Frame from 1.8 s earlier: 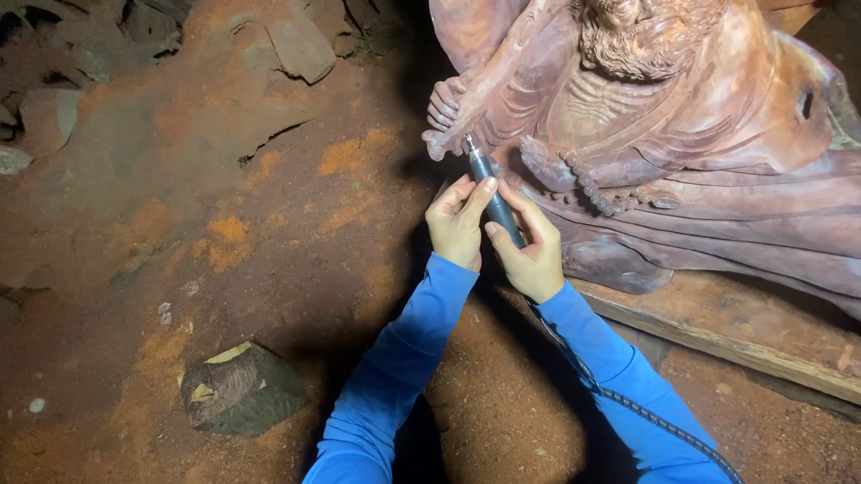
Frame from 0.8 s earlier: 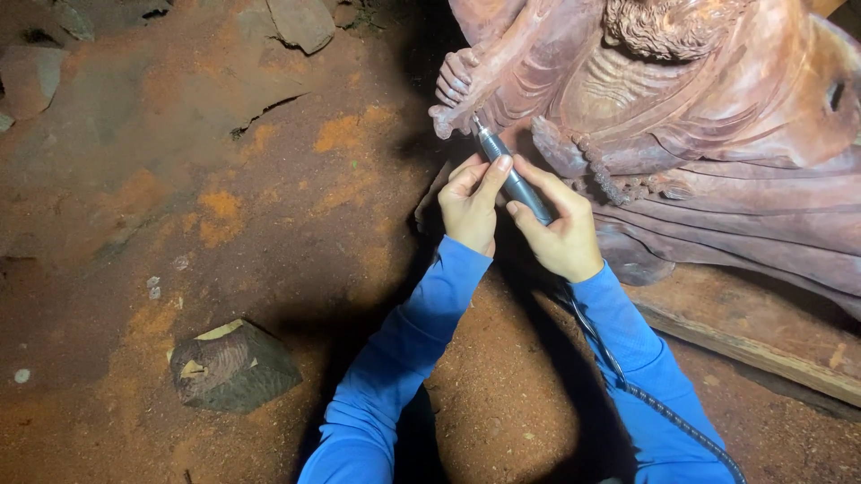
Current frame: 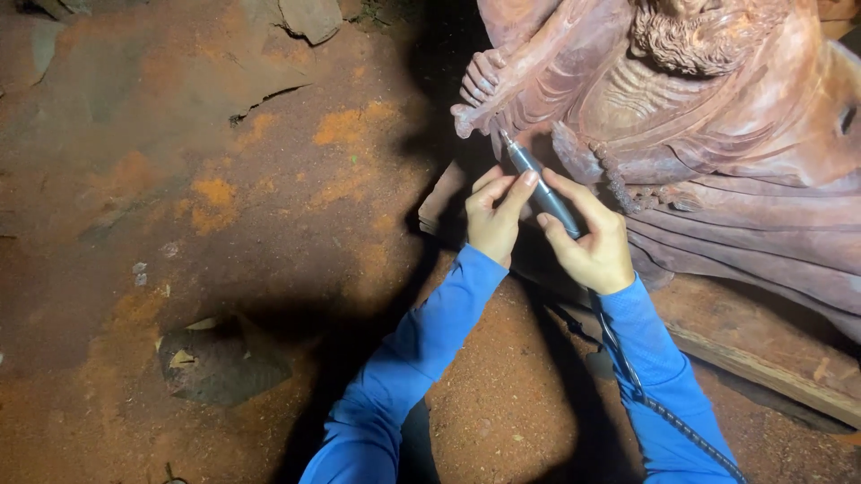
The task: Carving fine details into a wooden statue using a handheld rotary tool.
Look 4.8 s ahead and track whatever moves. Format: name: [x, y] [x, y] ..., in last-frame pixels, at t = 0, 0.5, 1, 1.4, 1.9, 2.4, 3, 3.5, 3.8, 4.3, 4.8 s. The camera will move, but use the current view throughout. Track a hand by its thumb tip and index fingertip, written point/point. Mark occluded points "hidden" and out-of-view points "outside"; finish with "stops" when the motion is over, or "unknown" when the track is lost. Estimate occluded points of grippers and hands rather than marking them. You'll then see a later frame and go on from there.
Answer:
corded rotary carving tool: [543, 191] [534, 184] [533, 183] [534, 185] [543, 188] [527, 133] [514, 125] [513, 124] [518, 130] [524, 139] [525, 145]
left hand: [533, 176]/[527, 181] [529, 171]/[527, 174] [528, 171]/[528, 173] [529, 173]/[529, 176] [539, 185]/[529, 185] [525, 156]/[554, 154] [515, 155]/[541, 150] [514, 155]/[535, 150] [518, 160]/[541, 154] [525, 157]/[537, 166] [525, 155]/[537, 163]
right hand: [539, 218]/[543, 176] [531, 209]/[535, 174] [531, 206]/[534, 174] [533, 209]/[535, 176] [545, 219]/[543, 182] [567, 173]/[539, 137] [546, 157]/[512, 120] [547, 163]/[516, 124] [549, 164]/[521, 122] [559, 173]/[530, 139] [568, 174]/[536, 144]

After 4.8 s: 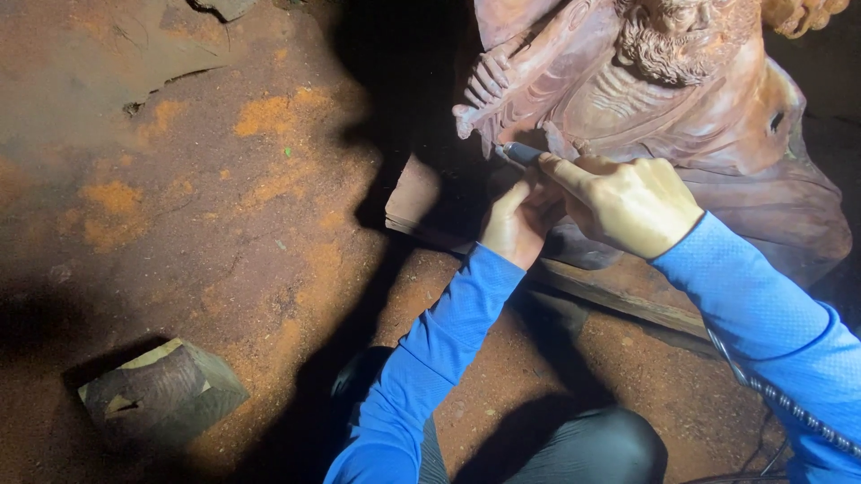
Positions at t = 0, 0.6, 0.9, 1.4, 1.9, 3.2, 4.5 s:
corded rotary carving tool: [533, 160] [536, 145] [534, 147] [517, 210] [528, 201] [525, 203] [520, 215]
left hand: [529, 168]/[543, 177] [532, 162]/[546, 173] [530, 161]/[547, 167] [516, 210]/[503, 203] [518, 185]/[518, 194] stops
right hand: [579, 190]/[549, 161] [577, 180]/[554, 153] [574, 185]/[547, 150] [516, 251]/[530, 199] [526, 232]/[544, 185] [521, 235]/[537, 193] [508, 242]/[531, 199]

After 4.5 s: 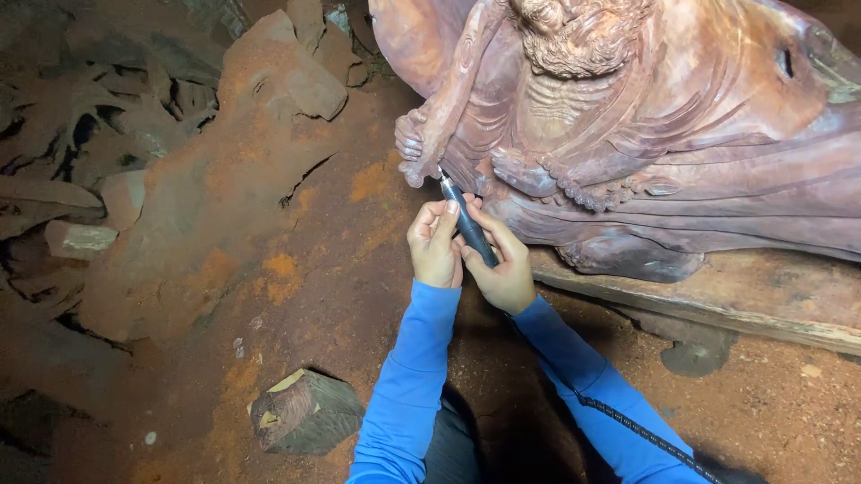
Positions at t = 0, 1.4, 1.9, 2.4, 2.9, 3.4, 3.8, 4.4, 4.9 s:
corded rotary carving tool: [468, 223] [485, 218] [469, 202] [462, 201] [462, 201] [466, 202] [468, 207] [470, 221] [473, 219]
left hand: [454, 201]/[459, 203] [475, 206]/[478, 206] [455, 187]/[465, 192] [447, 186]/[456, 195] [446, 187]/[456, 199] [454, 189]/[461, 193] [458, 193]/[461, 190] [460, 205]/[468, 206] [460, 201]/[468, 210]
right hand: [467, 249]/[472, 206] [479, 241]/[482, 205] [466, 225]/[464, 188] [461, 224]/[454, 188] [461, 224]/[455, 189] [463, 226]/[461, 189] [464, 230]/[462, 191] [466, 246]/[468, 203] [469, 245]/[467, 203]

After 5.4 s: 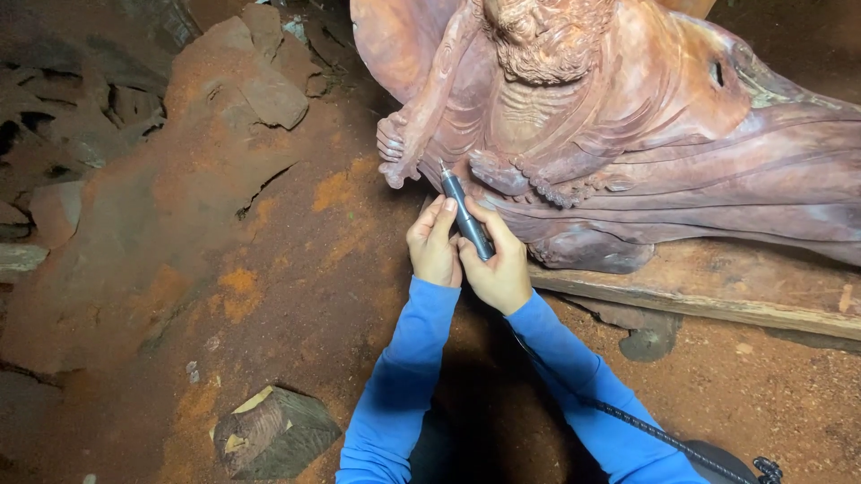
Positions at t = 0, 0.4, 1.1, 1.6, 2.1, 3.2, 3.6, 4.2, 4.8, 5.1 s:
corded rotary carving tool: [465, 216] [466, 218] [462, 211] [465, 213] [466, 214] [458, 208] [459, 208] [464, 216] [446, 198] [442, 195]
left hand: [453, 200]/[455, 197] [453, 206]/[458, 206] [449, 196]/[456, 205] [453, 199]/[454, 194] [457, 199]/[458, 198] [449, 188]/[447, 183] [453, 193]/[448, 185] [456, 197]/[457, 197] [436, 181]/[444, 184] [432, 177]/[438, 179]
right hand: [462, 241]/[463, 199] [460, 242]/[463, 200] [458, 236]/[459, 192] [459, 239]/[461, 198] [461, 239]/[463, 197] [454, 233]/[457, 193] [457, 235]/[460, 196] [460, 243]/[473, 201] [446, 228]/[456, 182] [443, 224]/[450, 179]

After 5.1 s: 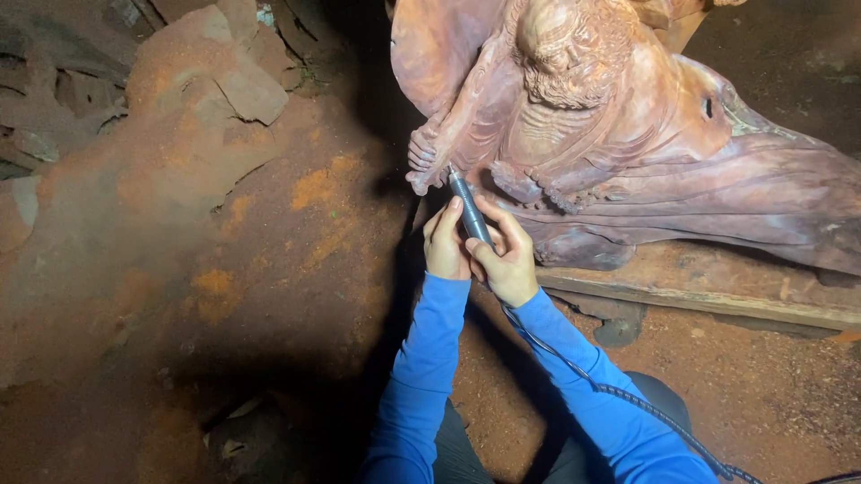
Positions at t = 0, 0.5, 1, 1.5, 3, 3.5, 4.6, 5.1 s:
left hand: [465, 199]/[468, 200] [475, 201]/[472, 197] [474, 196]/[467, 199] [476, 196]/[480, 202] [475, 205]/[478, 206] [475, 202]/[476, 208] [484, 192]/[488, 203] [480, 189]/[483, 202]
right hand: [472, 242]/[479, 200] [478, 247]/[483, 205] [475, 245]/[480, 207] [476, 234]/[485, 205] [479, 245]/[486, 208] [481, 239]/[488, 206] [474, 220]/[490, 195] [471, 218]/[486, 193]

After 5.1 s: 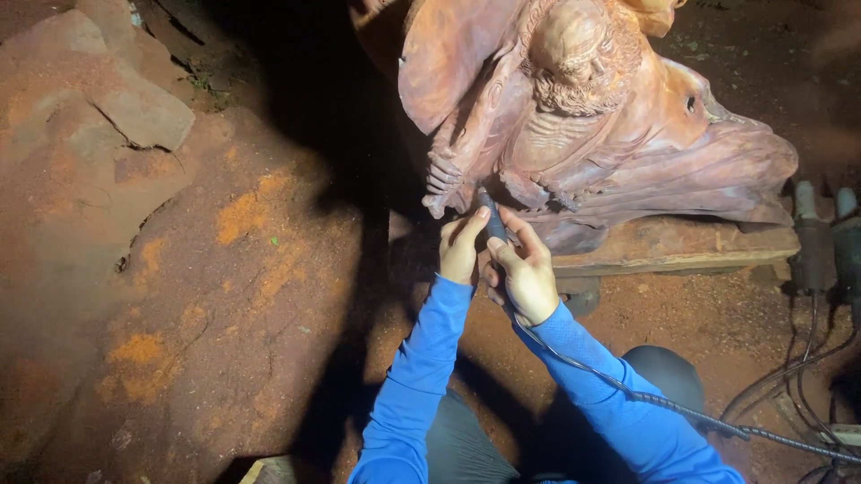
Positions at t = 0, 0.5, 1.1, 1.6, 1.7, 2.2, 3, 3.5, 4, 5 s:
corded rotary carving tool: [495, 229] [495, 246] [532, 302] [526, 251] [524, 249] stops
left hand: [498, 207]/[497, 219] [492, 229]/[493, 231] [503, 260]/[523, 258] [511, 209]/[529, 220] [510, 208]/[527, 220] [507, 205]/[520, 218] [498, 211]/[524, 213] [509, 206]/[529, 217] [510, 206]/[524, 219] [501, 206]/[523, 214]
right hand: [495, 240]/[501, 211] [496, 265]/[502, 229] [514, 345]/[518, 297] [514, 259]/[510, 239] [514, 257]/[509, 238] [511, 256]/[505, 236] stops

